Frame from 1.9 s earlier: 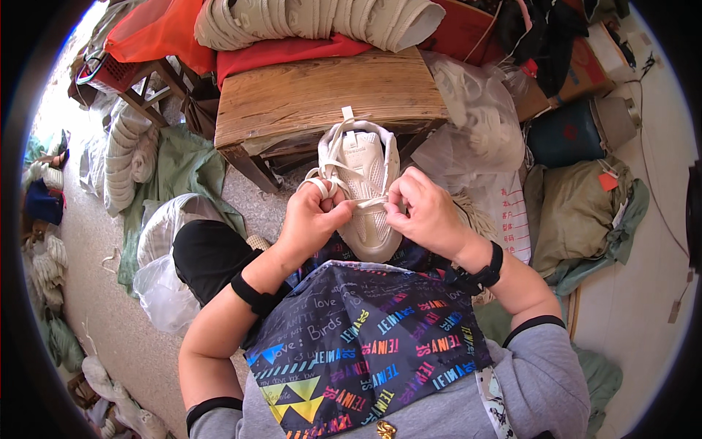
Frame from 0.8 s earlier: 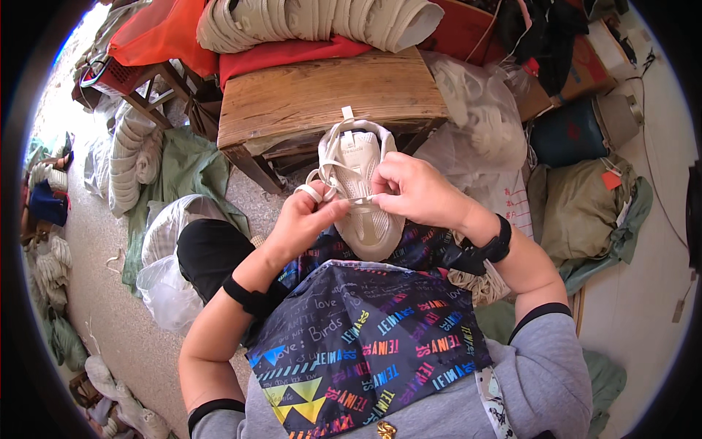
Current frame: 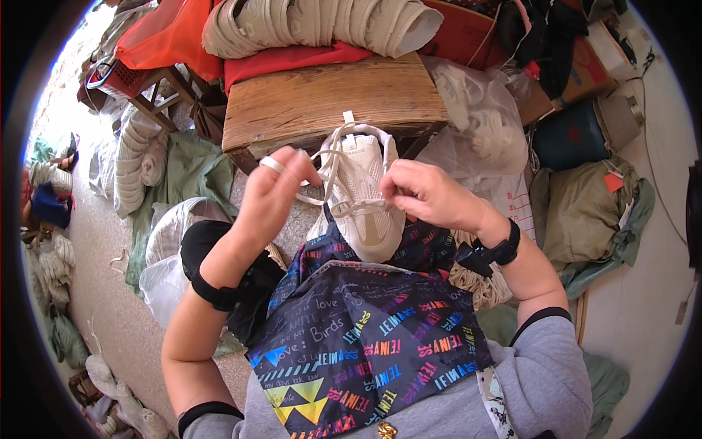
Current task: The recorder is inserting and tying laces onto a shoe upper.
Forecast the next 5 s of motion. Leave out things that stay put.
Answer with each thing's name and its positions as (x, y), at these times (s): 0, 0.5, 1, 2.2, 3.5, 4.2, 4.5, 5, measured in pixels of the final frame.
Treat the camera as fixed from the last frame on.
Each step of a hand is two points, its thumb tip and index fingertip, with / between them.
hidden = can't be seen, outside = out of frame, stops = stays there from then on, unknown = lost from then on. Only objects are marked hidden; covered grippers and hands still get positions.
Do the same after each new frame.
flat white shoelace: (347, 203) (356, 202) (354, 202) (362, 189) (365, 195) (362, 197) stops
left hand: (304, 161)/(313, 180) (345, 218)/(334, 209) (341, 213)/(336, 207) outside/(364, 75) (146, 187)/(148, 179) (275, 171)/(289, 173) (332, 194)/(340, 207) (335, 201)/(337, 220)
right hand: (396, 204)/(392, 198) (398, 198)/(389, 190) (385, 200)/(382, 193) (385, 207)/(391, 190) (530, 103)/(524, 96) (448, 153)/(446, 152) (391, 184)/(395, 186) (393, 198)/(391, 191)

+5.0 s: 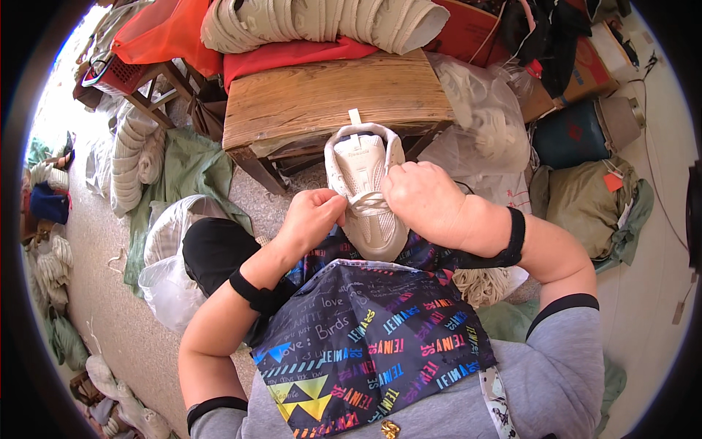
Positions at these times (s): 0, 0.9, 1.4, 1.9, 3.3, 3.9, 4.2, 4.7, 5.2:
flat white shoelace: (366, 202) (369, 198) (360, 197) (359, 187) (358, 157) (350, 163) (354, 167) (348, 162) (369, 177)
left hand: (340, 201)/(341, 220) (349, 199)/(344, 193) (344, 82)/(353, 82) (335, 72)/(357, 105) outside/(376, 7) (332, 42)/(367, 54) (339, 34)/(381, 48) (253, 58)/(296, 54) (143, 116)/(153, 106)
right hand: (399, 198)/(397, 191) (380, 182)/(389, 180) (366, 101)/(360, 129) unknown

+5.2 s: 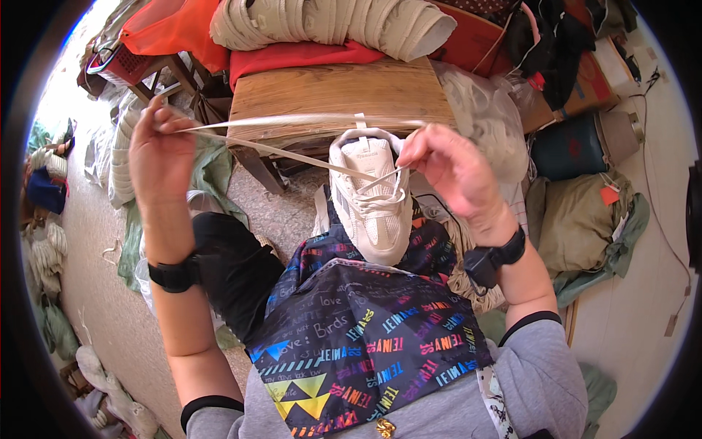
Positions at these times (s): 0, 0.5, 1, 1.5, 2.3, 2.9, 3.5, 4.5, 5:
flat white shoelace: (370, 182) (371, 187) (364, 194) (368, 193) (363, 200) (364, 201) (365, 199) (360, 196) (355, 197)
left hand: (146, 110)/(157, 100) (326, 185)/(320, 177) (351, 217)/(339, 211) (206, 154)/(221, 168) (293, 169)/(305, 172) (331, 196)/(334, 206) (336, 193)/(335, 206) (353, 157)/(355, 167) (291, 145)/(304, 139)
right hand: (432, 132)/(420, 152) (540, 96)/(535, 91) (527, 107)/(516, 104) (583, 104)/(575, 98) (409, 163)/(402, 174) (399, 193)/(409, 201) (389, 191)/(405, 203) (367, 179)/(372, 181) (380, 176)/(376, 165)

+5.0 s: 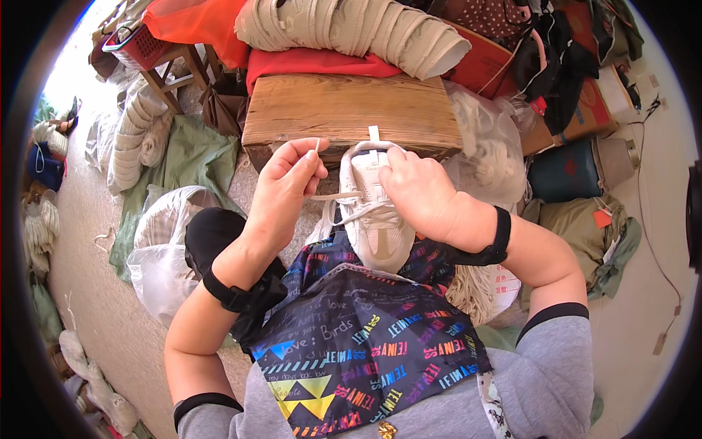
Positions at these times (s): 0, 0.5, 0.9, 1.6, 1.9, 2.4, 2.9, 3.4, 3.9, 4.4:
flat white shoelace: (367, 205) (365, 207) (366, 207) (383, 203) (383, 201) (380, 200) (379, 198) (382, 201) (365, 205) (385, 198)
left hand: (313, 149)/(325, 144) (312, 166)/(322, 162) (311, 171)/(320, 166) (357, 196)/(354, 189) (361, 192)/(357, 186) (363, 199)/(361, 191) (364, 198)/(361, 192) (370, 199)/(367, 191) (342, 229)/(335, 216) (352, 211)/(351, 206)
right hand: (392, 188)/(389, 177) (395, 189)/(393, 180) (389, 190)/(385, 177) (375, 136)/(378, 125) (386, 165)/(387, 160) (397, 197)/(402, 190) (397, 189)/(402, 178) (393, 199)/(399, 189) (391, 196)/(397, 190) (532, 142)/(538, 141)

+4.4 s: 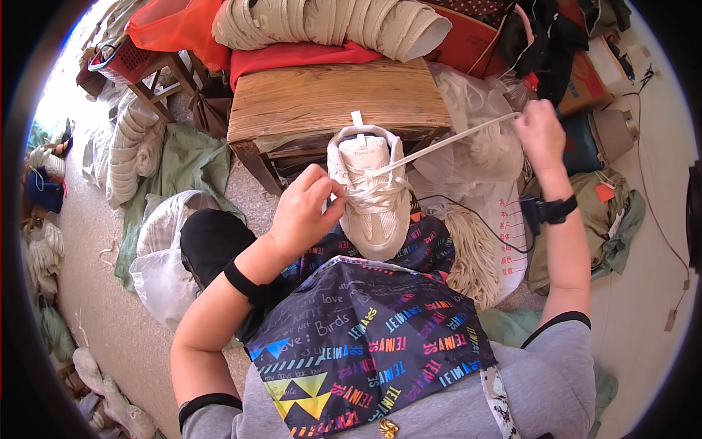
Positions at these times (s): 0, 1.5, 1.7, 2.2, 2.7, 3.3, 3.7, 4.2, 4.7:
flat white shoelace: (374, 184) (362, 183) (365, 182) (364, 183) (359, 185) (366, 187) stops
left hand: (341, 200)/(338, 195) (270, 164)/(267, 160) (217, 175)/(211, 171) (153, 174)/(148, 173) (158, 165)/(152, 163) (335, 187)/(329, 182) (335, 188)/(328, 184) (332, 187)/(325, 182) (337, 192)/(328, 188)
right hand: (523, 116)/(529, 114) (391, 184)/(397, 180) (400, 164)/(402, 157) (402, 187)/(411, 181) (391, 180)/(389, 168) (390, 179)/(392, 172) (387, 177)/(389, 172) (395, 179)/(387, 174) (392, 183)/(398, 182)

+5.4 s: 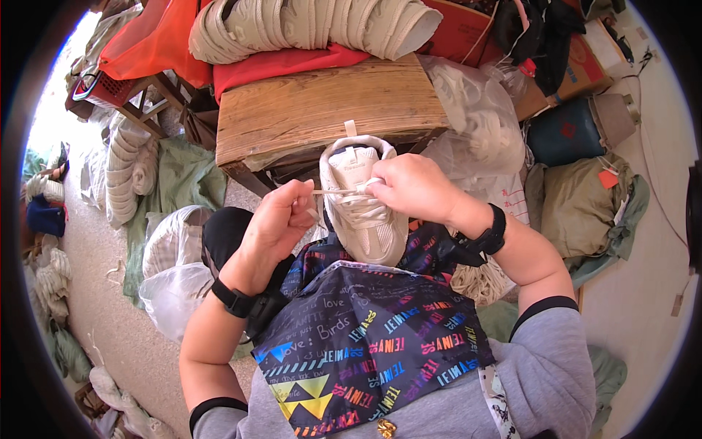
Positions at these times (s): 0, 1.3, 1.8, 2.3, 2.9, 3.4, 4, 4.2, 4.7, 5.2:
left hand: (308, 181)/(299, 199) (279, 161)/(271, 186) (273, 189)/(282, 195) (235, 192)/(244, 184) (162, 196)/(169, 186) (159, 190)/(165, 178) (332, 204)/(328, 199) (334, 199)/(334, 189) (334, 206)/(334, 221) (119, 231)/(121, 223)
right hand: (371, 188)/(381, 186) (373, 198)/(381, 193) (368, 188)/(377, 189) (374, 186)/(383, 189) (420, 133)/(411, 131) (534, 123)/(533, 113) (478, 115)/(472, 109) (469, 119)/(463, 114) (488, 118)/(482, 113) (544, 130)/(544, 124)

